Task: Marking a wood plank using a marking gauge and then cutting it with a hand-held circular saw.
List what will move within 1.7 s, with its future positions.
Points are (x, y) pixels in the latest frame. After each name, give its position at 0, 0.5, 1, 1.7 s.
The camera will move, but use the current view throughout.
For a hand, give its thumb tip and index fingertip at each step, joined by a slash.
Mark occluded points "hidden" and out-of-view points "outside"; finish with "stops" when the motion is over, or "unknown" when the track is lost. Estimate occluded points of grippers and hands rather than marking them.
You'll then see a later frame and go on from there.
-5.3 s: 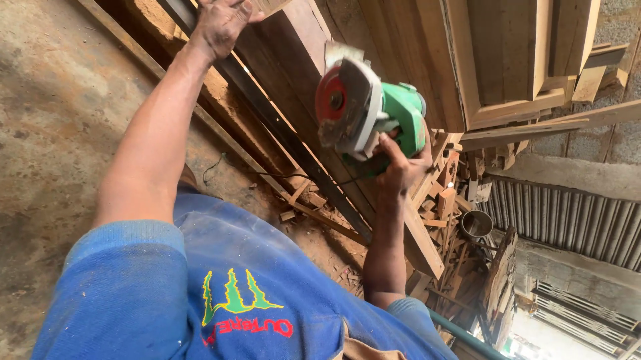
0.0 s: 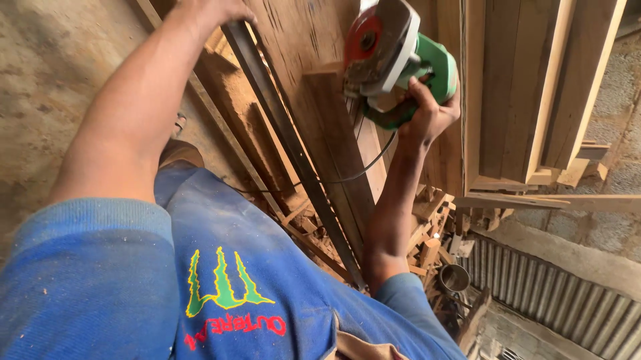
green circular saw with red blade: (397, 66) (423, 161) outside outside
right hand: (414, 81)/(438, 66) (440, 191)/(456, 180) outside outside

